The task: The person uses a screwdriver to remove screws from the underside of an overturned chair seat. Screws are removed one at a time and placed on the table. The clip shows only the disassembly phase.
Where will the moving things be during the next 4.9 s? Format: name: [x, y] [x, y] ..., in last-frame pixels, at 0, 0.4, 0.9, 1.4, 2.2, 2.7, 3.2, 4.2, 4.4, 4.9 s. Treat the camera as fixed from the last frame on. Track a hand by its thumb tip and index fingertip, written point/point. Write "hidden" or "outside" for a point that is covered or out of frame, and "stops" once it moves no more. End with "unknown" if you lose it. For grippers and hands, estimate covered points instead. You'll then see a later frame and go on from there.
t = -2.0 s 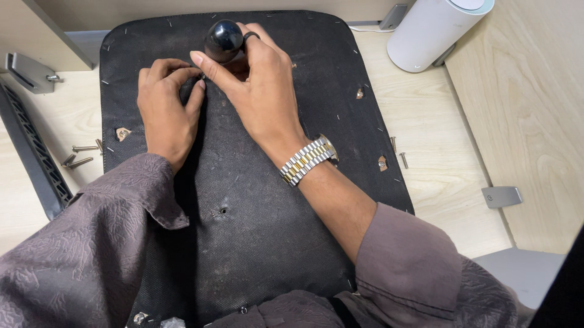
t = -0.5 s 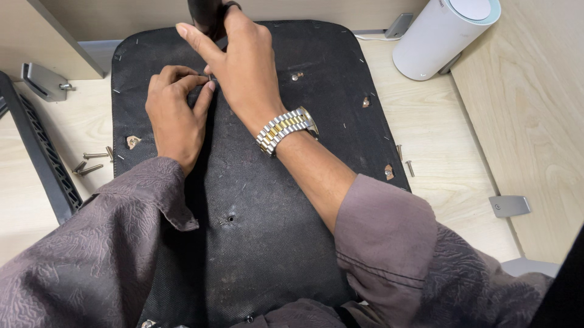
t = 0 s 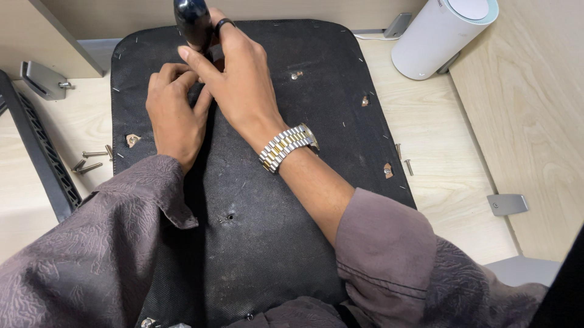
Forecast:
black-handled screwdriver: [196, 29] [208, 27] [220, 23] [218, 25] [227, 27] [212, 24] [197, 16] [194, 12] [193, 16] [197, 18]
left hand: [211, 87]/[199, 75] [211, 84]/[204, 77] [212, 89]/[205, 81] [211, 89]/[206, 81] [211, 89]/[205, 81] [205, 84]/[206, 71] [209, 77]/[203, 65] [201, 74]/[194, 62] stops
right hand: [181, 49]/[200, 36] [189, 45]/[208, 42] [198, 40]/[218, 39] [195, 45]/[216, 44] [200, 44]/[223, 41] [196, 35]/[219, 28] [163, 18]/[202, 25] [159, 8]/[192, 25] [157, 12]/[187, 21] [165, 15]/[197, 30]

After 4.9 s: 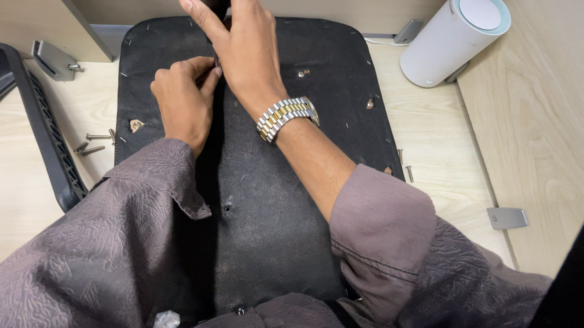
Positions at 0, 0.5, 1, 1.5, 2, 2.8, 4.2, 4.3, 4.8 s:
black-handled screwdriver: [217, 11] [199, 5] [188, 6] [216, 10] [216, 6] [204, 5] stops
right hand: [187, 6]/[216, 23] [182, 14]/[209, 6] [181, 21]/[199, 9] [199, 19]/[229, 21] [210, 15]/[228, 3] [193, 15]/[210, 23] [194, 12]/[218, 2] [196, 13]/[220, 5] [198, 13]/outside

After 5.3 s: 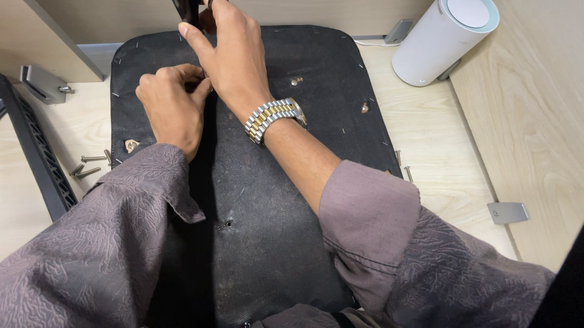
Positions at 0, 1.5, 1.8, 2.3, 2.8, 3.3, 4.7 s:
black-handled screwdriver: [191, 15] [189, 16] [190, 15] [196, 13] stops
right hand: [181, 25]/[199, 12] [177, 25]/[200, 14] [179, 23]/[199, 16] [181, 21]/[206, 22] [185, 18]/[210, 13] [182, 18]/[210, 15] [186, 22]/[204, 21]

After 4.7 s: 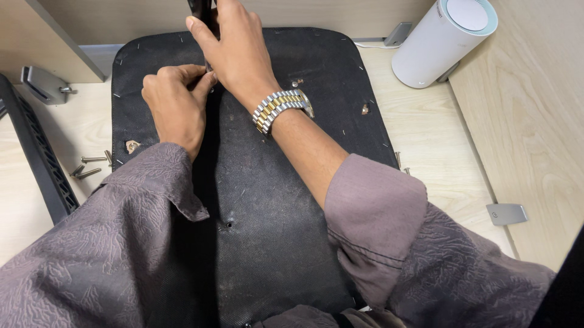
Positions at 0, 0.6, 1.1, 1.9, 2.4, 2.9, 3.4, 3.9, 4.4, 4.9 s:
black-handled screwdriver: [203, 13] [192, 13] [197, 13] [183, 10] [195, 11] [193, 12] [203, 10] stops
right hand: [189, 19]/[207, 18] [187, 21]/[203, 18] [173, 22]/[201, 17] [167, 23]/[195, 13] [180, 18]/[202, 4] [168, 15]/[204, 15] [184, 19]/[212, 1] [183, 17]/[212, 7] [185, 16]/[213, 6] [187, 19]/[204, 8]

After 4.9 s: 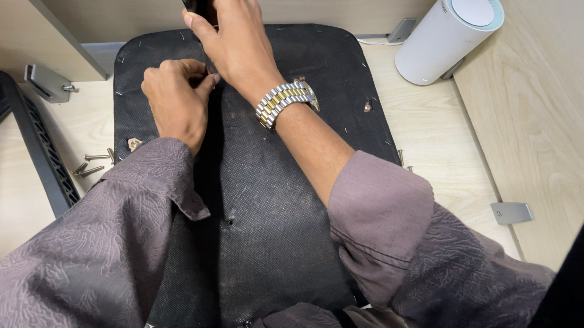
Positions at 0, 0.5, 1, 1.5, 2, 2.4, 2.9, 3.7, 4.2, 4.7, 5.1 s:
black-handled screwdriver: [200, 11] [188, 12] [200, 10] [198, 29] [194, 9] [193, 9] [192, 10] [191, 11] [192, 11] [191, 10] [196, 13]
right hand: [187, 18]/[204, 7] [170, 16]/[192, 5] [166, 8]/[199, 10] outside/[197, 10] [176, 8]/[198, 13] [185, 14]/[202, 14] [183, 16]/[198, 12] [179, 18]/[196, 10] [182, 19]/[198, 10] [181, 19]/[197, 11] [176, 19]/[203, 8]

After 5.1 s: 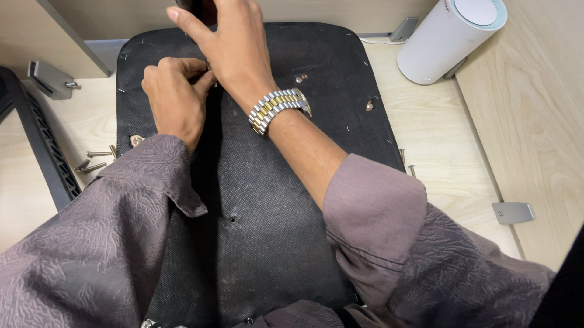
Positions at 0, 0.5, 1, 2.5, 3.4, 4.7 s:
black-handled screwdriver: [195, 11] [195, 11] [202, 7] [204, 54] [211, 60] [196, 35]
right hand: [175, 17]/[202, 6] [168, 8]/[196, 21] outside/[197, 9] [194, 5]/[203, 33] [198, 1]/[208, 28] [189, 1]/[201, 29]

